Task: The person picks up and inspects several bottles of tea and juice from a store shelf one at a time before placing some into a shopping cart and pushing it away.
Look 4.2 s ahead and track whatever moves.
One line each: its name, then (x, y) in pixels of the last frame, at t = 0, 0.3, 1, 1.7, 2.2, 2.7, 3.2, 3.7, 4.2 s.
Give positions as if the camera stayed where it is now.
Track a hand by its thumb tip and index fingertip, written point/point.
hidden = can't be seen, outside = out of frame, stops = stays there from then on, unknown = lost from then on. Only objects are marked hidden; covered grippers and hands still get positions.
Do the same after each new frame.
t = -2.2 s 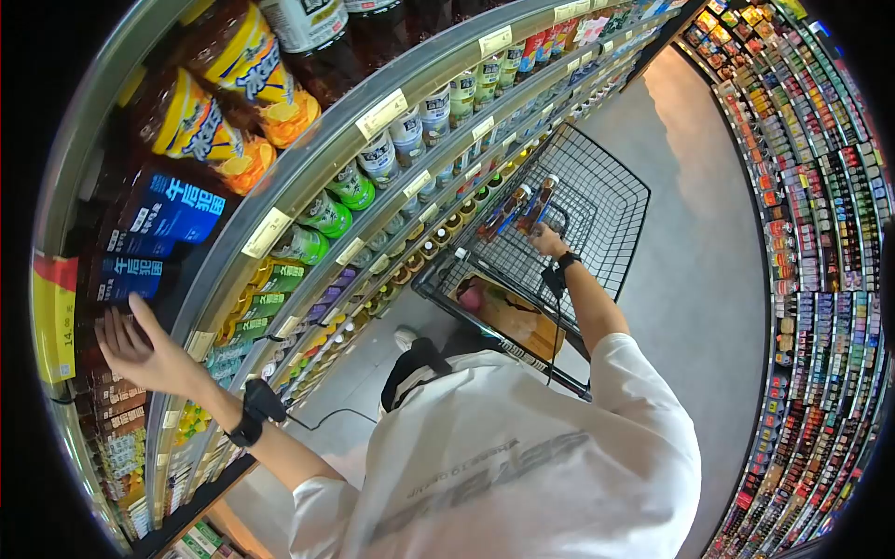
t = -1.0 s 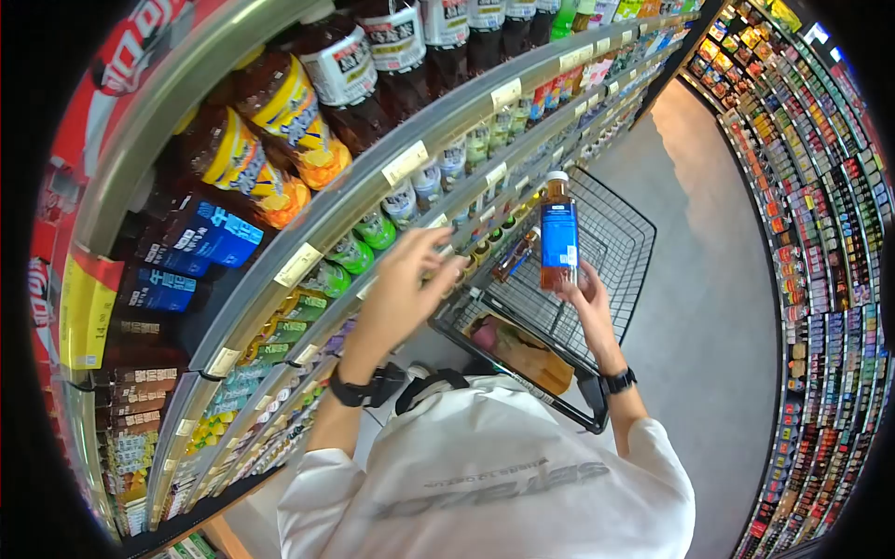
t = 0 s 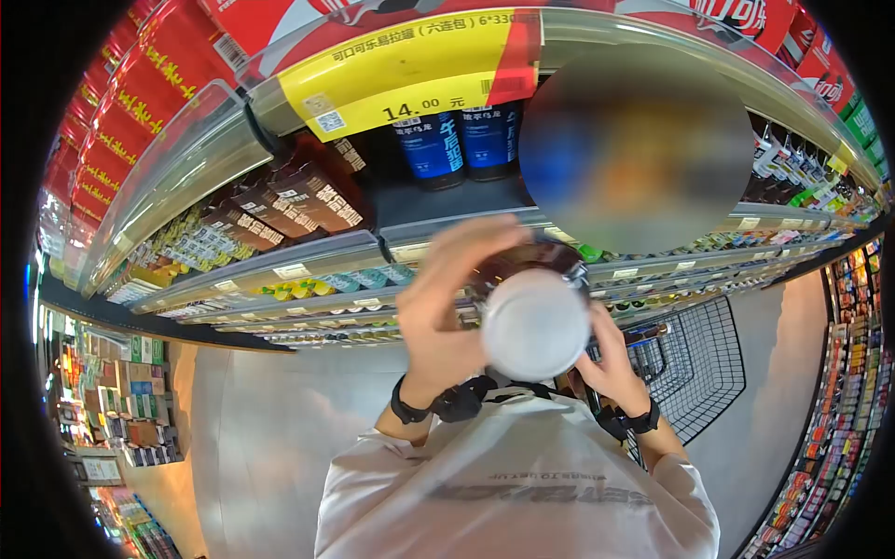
blue-label oolong tea bottle: (531, 291) (448, 193) (485, 148) (492, 156) stops
blue-label oolong tea bottle: (643, 334) (643, 334) (643, 334) (642, 336) (641, 334) (656, 353) (706, 345) (640, 314) (461, 301)
left hand: (539, 309)/(511, 228) (486, 218)/(434, 154) (498, 160)/(443, 118) (477, 225)/(452, 190) (429, 272)/(412, 243) (570, 290)/(578, 275) (677, 403)/(688, 319) (620, 364)/(629, 291) (479, 318)/(431, 244)
right hand: (565, 346)/(568, 307) (564, 351)/(561, 324) (655, 331)/(650, 324) (633, 351)/(639, 341) (610, 338)/(616, 330) (666, 344)/(671, 343) (668, 394)/(699, 364) (606, 378)/(627, 341) (555, 350)/(555, 316)

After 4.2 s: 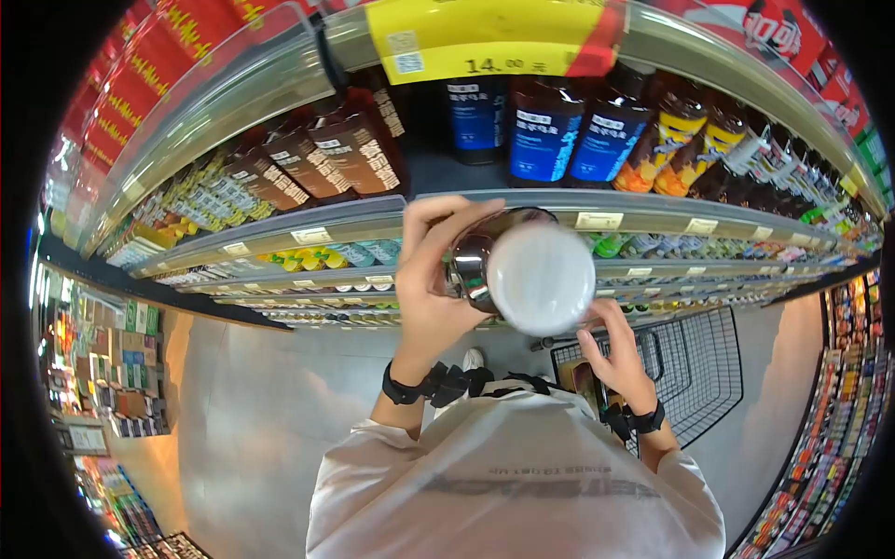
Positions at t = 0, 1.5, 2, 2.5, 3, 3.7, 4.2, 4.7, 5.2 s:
blue-label oolong tea bottle: (515, 266) (471, 129) (475, 130) (475, 133) stops
black wire shopping cart: (657, 370) (657, 370) (657, 370) (657, 370) (650, 378) (647, 378) (662, 382) (691, 376) (706, 375)
left hand: (526, 287)/(489, 205) (489, 144)/(444, 103) (504, 159)/(451, 118) (509, 173)/(463, 140) (500, 171)/(458, 138) (464, 206)/(459, 195) (554, 312)/(540, 310) (660, 285)/(655, 288) (715, 205)/(711, 166)
right hand: (580, 335)/(583, 300) (590, 338)/(589, 315) (599, 340)/(601, 318) (598, 374)/(618, 346) (591, 402)/(602, 390) (598, 419)/(609, 422) (616, 421)/(628, 428) (661, 416)/(669, 422) (680, 425)/(688, 430)

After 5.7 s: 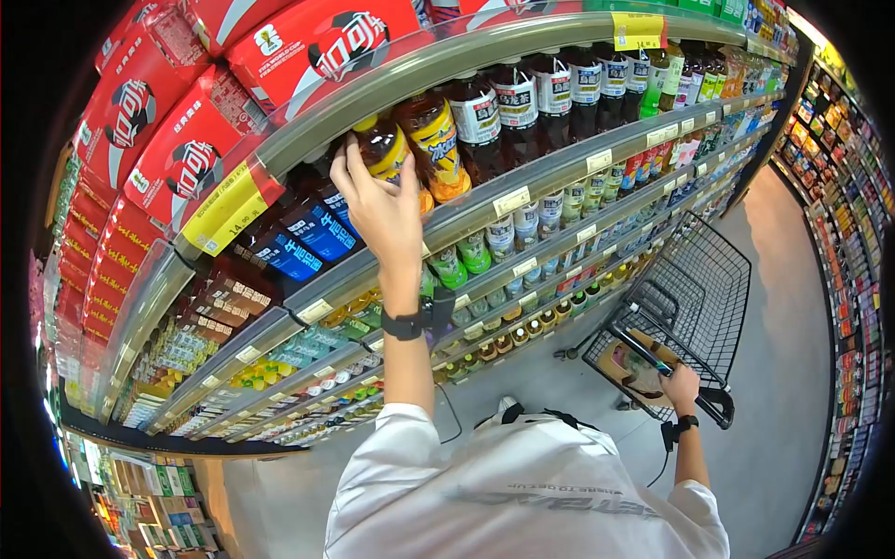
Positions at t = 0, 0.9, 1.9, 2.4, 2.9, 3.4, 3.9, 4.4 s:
yellow-label iced tea bottle: (389, 158) (505, 261) (633, 301) (694, 283) (681, 332) stops
yellow-label iced tea bottle: (435, 144) (435, 144) (435, 144) (435, 144) (435, 144) (435, 144) (431, 143) (440, 173)
left hand: (412, 158)/(350, 135) (491, 265)/(462, 213) (628, 320)/(642, 273) (632, 257)/(635, 232) (523, 224)/(516, 208) (485, 191)/(462, 168) (461, 143)/(414, 131) (472, 180)/(415, 158)
right hand: (662, 375)/(672, 369) (595, 355)/(618, 313) (630, 308)/(648, 289) (704, 277)/(714, 274) (683, 326)/(693, 320) (685, 338)/(690, 336) (703, 320)/(706, 317) (693, 302)/(696, 296)

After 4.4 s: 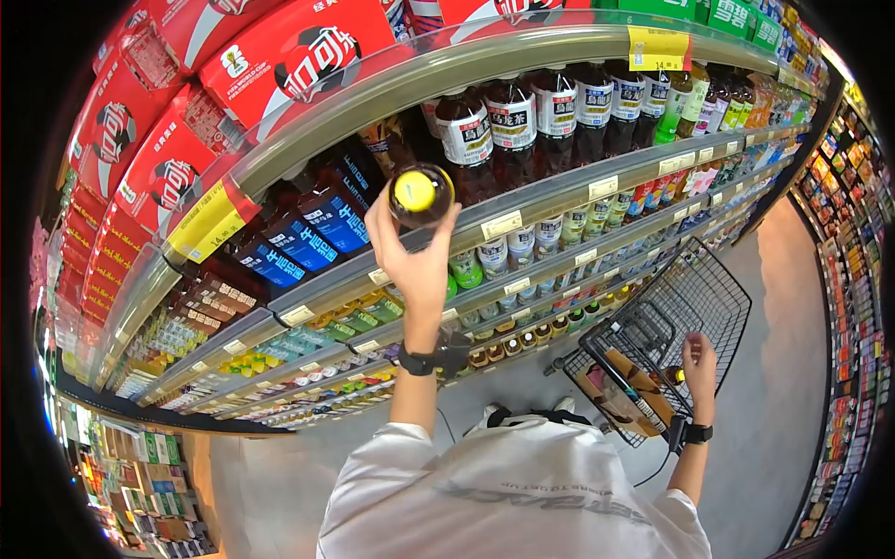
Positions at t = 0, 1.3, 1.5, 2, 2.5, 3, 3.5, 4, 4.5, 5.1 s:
yellow-label iced tea bottle: (421, 197) (634, 294) (648, 304) (656, 315) (650, 324) (636, 308) (623, 314) (625, 309) (637, 332) (640, 322)
left hand: (453, 208)/(393, 182) (644, 291)/(619, 250) (663, 316)/(655, 273) (660, 344)/(674, 276) (664, 343)/(665, 281) (665, 295)/(658, 253) (637, 294)/(659, 251) (648, 273)/(647, 251) (665, 344)/(677, 297) (649, 267)/(661, 243)
right hand: (685, 345)/(689, 339) (619, 353)/(655, 310) (625, 366)/(642, 333) (654, 361)/(679, 318) (671, 354)/(681, 313) (621, 373)/(641, 340) (607, 406)/(619, 352) (599, 381)/(641, 333) (596, 382)/(629, 339) (609, 390)/(648, 339)

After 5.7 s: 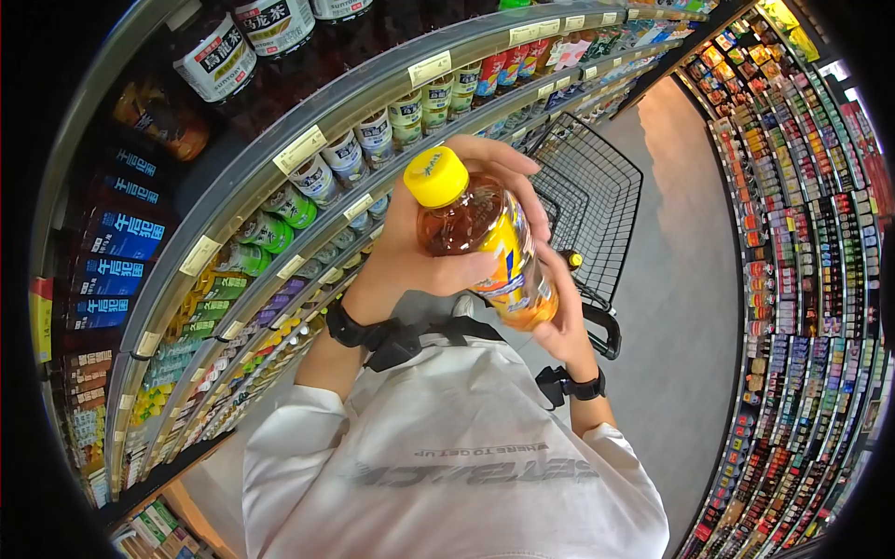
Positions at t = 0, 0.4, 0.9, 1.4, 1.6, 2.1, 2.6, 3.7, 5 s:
yellow-label iced tea bottle: (569, 260) (569, 260) (569, 260) (569, 260) (569, 260) (569, 260) (569, 260) (575, 251) (526, 237)
yellow-label iced tea bottle: (487, 245) (477, 251) (480, 252) (514, 270) (537, 259) (608, 232) (590, 271) (581, 277) (581, 277)
left hand: (500, 264)/(525, 161) (488, 295)/(518, 181) (511, 291)/(523, 193) (506, 294)/(526, 208) (526, 291)/(540, 202) (468, 247)/(477, 212) (456, 241)/(458, 220) (457, 241)/(461, 220) (538, 265)/(512, 157)
right hand: (531, 326)/(530, 247) (512, 329)/(517, 262) (507, 323)/(517, 262) (513, 274)/(521, 246) (548, 260)/(561, 249) (607, 232)/(619, 229) (591, 275)/(600, 266) (581, 253)/(587, 240) (477, 316)/(465, 301)

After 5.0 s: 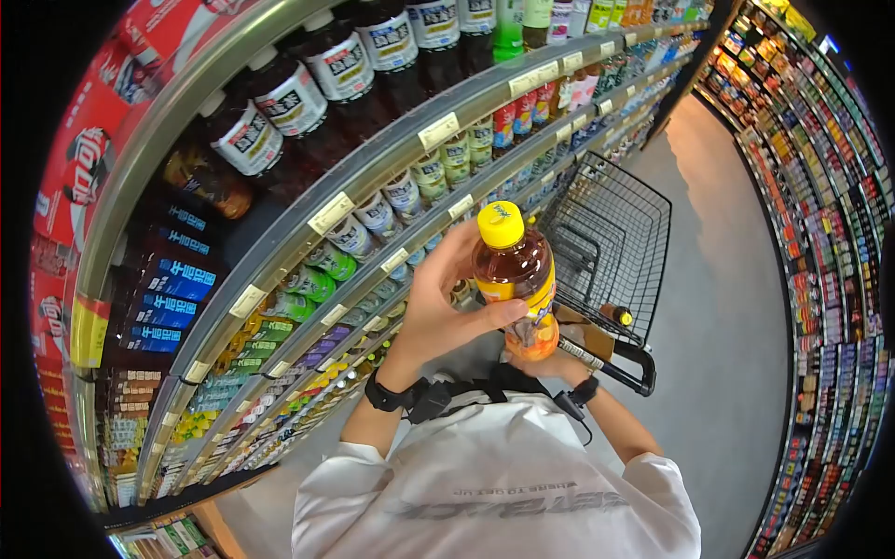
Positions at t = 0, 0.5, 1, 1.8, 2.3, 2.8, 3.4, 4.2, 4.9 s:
yellow-label iced tea bottle: (516, 284) (400, 326) (331, 336) (374, 328) (453, 293) (571, 268) (619, 261) (601, 292) (638, 283)
left hand: (526, 308)/(498, 213) (377, 364)/(383, 252) (310, 372)/(319, 281) (366, 357)/(360, 281) (458, 309)/(433, 243) (576, 290)/(569, 235) (608, 289)/(610, 238) (503, 257)/(504, 237) (522, 272)/(537, 255)
right hand: (507, 359)/(497, 345) (485, 380)/(489, 373) (477, 389)/(484, 384) (467, 381)/(475, 379) (495, 380)/(500, 378) (687, 274)/(667, 262) (625, 256)/(636, 255) (606, 294)/(612, 285) (667, 213)/(648, 210)

